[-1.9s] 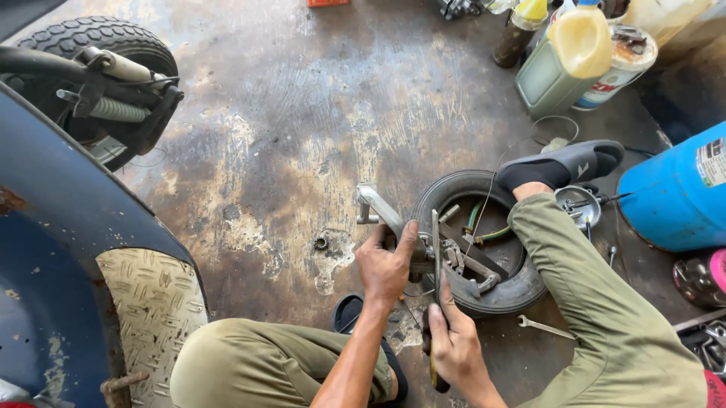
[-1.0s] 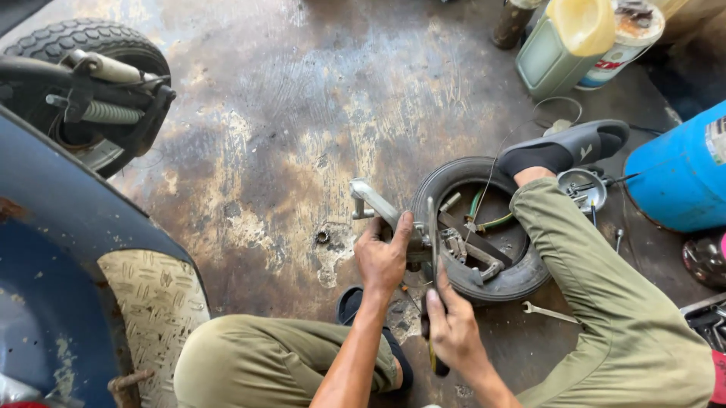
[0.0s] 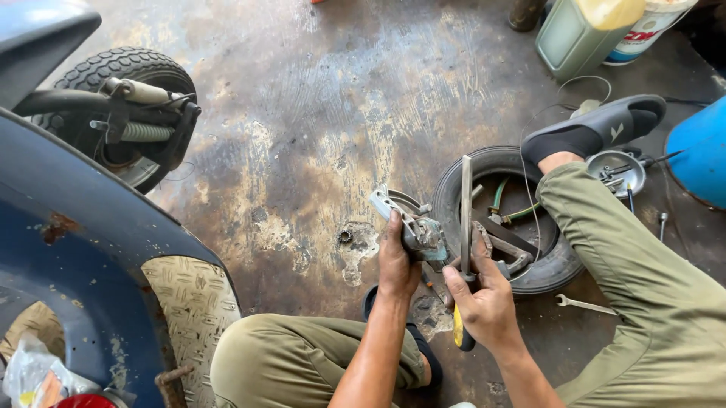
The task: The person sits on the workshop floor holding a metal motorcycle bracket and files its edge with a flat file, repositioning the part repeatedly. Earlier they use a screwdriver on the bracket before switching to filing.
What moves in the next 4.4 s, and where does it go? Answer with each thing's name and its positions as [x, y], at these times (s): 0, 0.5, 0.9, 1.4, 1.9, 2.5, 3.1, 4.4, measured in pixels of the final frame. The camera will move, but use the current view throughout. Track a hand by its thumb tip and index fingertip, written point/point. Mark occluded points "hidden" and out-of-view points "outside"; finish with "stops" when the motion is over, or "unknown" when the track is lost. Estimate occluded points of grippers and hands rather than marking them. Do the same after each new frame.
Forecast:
silver metal motorcycle bracket: [411, 227] [414, 226] [411, 218] [412, 216] [408, 218] [402, 228] [392, 229] [388, 230]
flat file with yellow and black handle: [465, 249] [469, 239] [486, 227] [474, 226] [458, 249] [484, 251] [461, 290] [461, 293]
left hand: [394, 215]/[416, 212] [393, 216]/[420, 215] [387, 210]/[414, 211] [399, 208]/[419, 210] [406, 213]/[412, 215] [394, 225]/[401, 221] [379, 212]/[393, 221] [382, 215]/[388, 222]
right hand: [448, 278]/[464, 230] [455, 268]/[470, 218] [465, 258]/[485, 210] [455, 257]/[474, 212] [458, 271]/[460, 237] [475, 277]/[488, 242] [474, 313]/[463, 279] [468, 308]/[459, 290]

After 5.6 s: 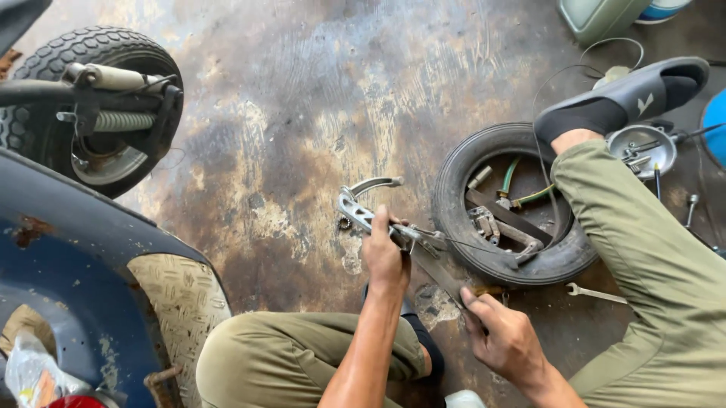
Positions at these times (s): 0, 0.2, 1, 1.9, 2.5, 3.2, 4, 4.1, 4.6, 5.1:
silver metal motorcycle bracket: [388, 227] [408, 233] [401, 231] [394, 224] [387, 223] [387, 225] [400, 221] [399, 219] [409, 216] [412, 208]
flat file with yellow and black handle: [464, 297] [462, 290] [466, 293] [467, 293] [479, 301] [473, 301] [473, 277] [494, 255] [481, 206] [483, 202]
left hand: [380, 211]/[393, 223] [403, 217]/[417, 233] [400, 216]/[408, 228] [389, 211]/[395, 221] [379, 208]/[388, 217] [380, 209]/[390, 219] [396, 203]/[414, 227] [400, 207]/[413, 226] [398, 201]/[419, 219] [401, 194]/[417, 211]
right hand: [468, 315]/[463, 294] [463, 304]/[471, 292] [469, 303]/[468, 293] [470, 302]/[471, 297] [483, 315]/[484, 309] [478, 315]/[480, 309] [476, 298]/[477, 281] [494, 277]/[498, 263] [484, 220]/[487, 207] [482, 216]/[487, 201]

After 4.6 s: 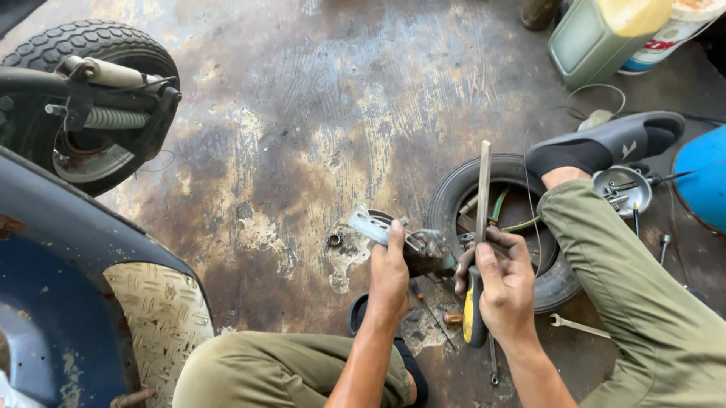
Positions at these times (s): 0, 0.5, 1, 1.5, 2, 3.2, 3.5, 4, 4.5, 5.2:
flat file with yellow and black handle: [480, 238] [482, 234] [467, 242] [463, 249] [457, 263] [489, 246] [471, 261] [456, 273] [469, 259] [482, 256]
right hand: [482, 252]/[485, 239] [481, 248]/[486, 233] [464, 263]/[464, 236] [460, 250]/[465, 253] [448, 255]/[470, 266] [480, 242]/[496, 253] [461, 254]/[481, 264] [444, 268]/[466, 277] [458, 254]/[481, 263] [469, 254]/[489, 263]

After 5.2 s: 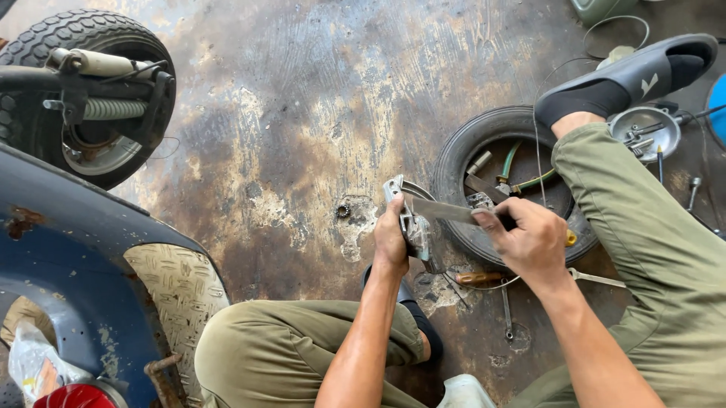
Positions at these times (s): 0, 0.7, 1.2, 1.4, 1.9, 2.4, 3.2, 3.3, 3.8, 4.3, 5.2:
silver metal motorcycle bracket: [411, 223] [397, 218] [401, 221] [401, 222] [401, 222] [403, 214] [408, 209] [402, 208] [399, 210] [402, 214] [406, 206]
flat file with yellow and black handle: [488, 218] [461, 218] [463, 207] [457, 209] [458, 207] [470, 213] [448, 228] [447, 250] [443, 236] [479, 240] [476, 244]
left hand: [400, 189]/[409, 211] [380, 186]/[390, 206] [392, 190]/[392, 207] [393, 191]/[391, 207] [402, 191]/[397, 207] [401, 190]/[398, 197] [403, 193]/[401, 197] [396, 192]/[397, 200] [402, 194]/[396, 200] [397, 199]/[405, 198] [398, 195]/[397, 175]
right hand: [473, 216]/[496, 224] [455, 224]/[457, 213] [458, 209]/[458, 203] [457, 211]/[453, 210] [467, 211]/[459, 209] [472, 219]/[466, 202] [447, 245]/[443, 207] [446, 273]/[442, 234] [439, 253]/[431, 218] [478, 257]/[479, 218] [474, 269]/[480, 226]

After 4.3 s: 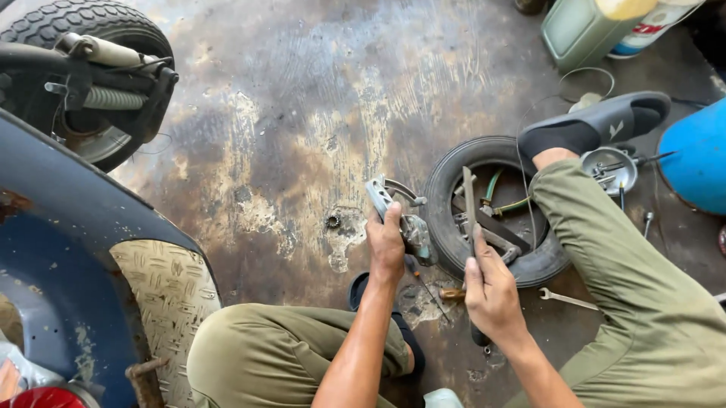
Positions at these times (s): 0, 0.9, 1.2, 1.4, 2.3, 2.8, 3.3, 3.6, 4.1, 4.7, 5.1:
silver metal motorcycle bracket: [400, 220] [404, 212] [403, 210] [403, 210] [402, 228] [409, 248] [411, 220] [427, 243] [435, 201] [433, 196] [435, 202]
flat file with yellow and black handle: [473, 249] [470, 253] [467, 262] [452, 264] [482, 275] [547, 314] [545, 250] [508, 241] [538, 216] [517, 223] [498, 221]
left hand: [396, 205]/[404, 205] [399, 201]/[396, 183] [400, 198]/[397, 186] [402, 195]/[391, 185] [403, 207]/[381, 208] [396, 240]/[391, 227] [397, 214]/[409, 206] [423, 235]/[424, 231] [441, 209]/[433, 188] [442, 193]/[423, 177] [446, 197]/[421, 184]
right hand: [472, 266]/[475, 229] [467, 277]/[475, 236] [460, 278]/[471, 238] [448, 286]/[455, 248] [489, 275]/[497, 253] [551, 323]/[570, 298] [533, 236]/[535, 236] [507, 252]/[511, 217] [533, 241]/[538, 205] [527, 251]/[518, 217] [508, 247]/[498, 217]

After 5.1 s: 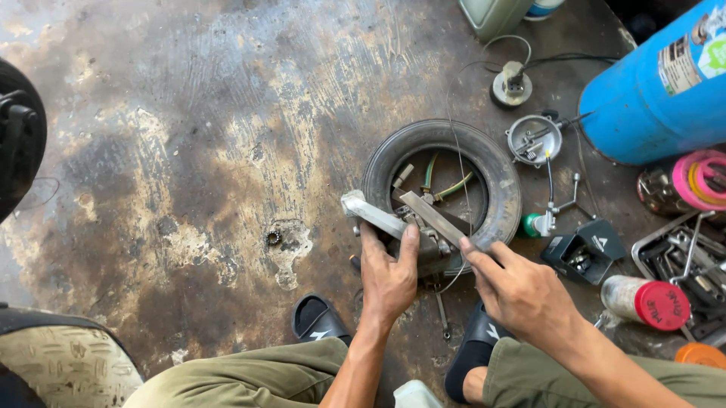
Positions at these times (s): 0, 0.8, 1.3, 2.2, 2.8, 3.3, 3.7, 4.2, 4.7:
silver metal motorcycle bracket: [399, 233] [398, 233] [393, 232] [386, 229] [397, 229] [395, 232] [391, 233] [391, 232] [385, 238]
flat file with yellow and black handle: [467, 246] [462, 243] [466, 250] [461, 248] [489, 223] [488, 245] [477, 255] [472, 258] [464, 261]
left hand: [411, 230]/[381, 211] [407, 231]/[379, 212] [405, 232]/[375, 208] [398, 231]/[374, 209] [409, 229]/[373, 202] [393, 229]/[382, 210] [389, 226]/[385, 216] [387, 224]/[385, 213] [369, 220]/[379, 216]
right hand: [480, 272]/[467, 243] [475, 270]/[461, 249] [477, 279]/[464, 256] [477, 278]/[461, 251] [492, 249]/[483, 234] [494, 279]/[488, 238] [483, 282]/[474, 243] [474, 286]/[468, 243] [471, 298]/[465, 254]

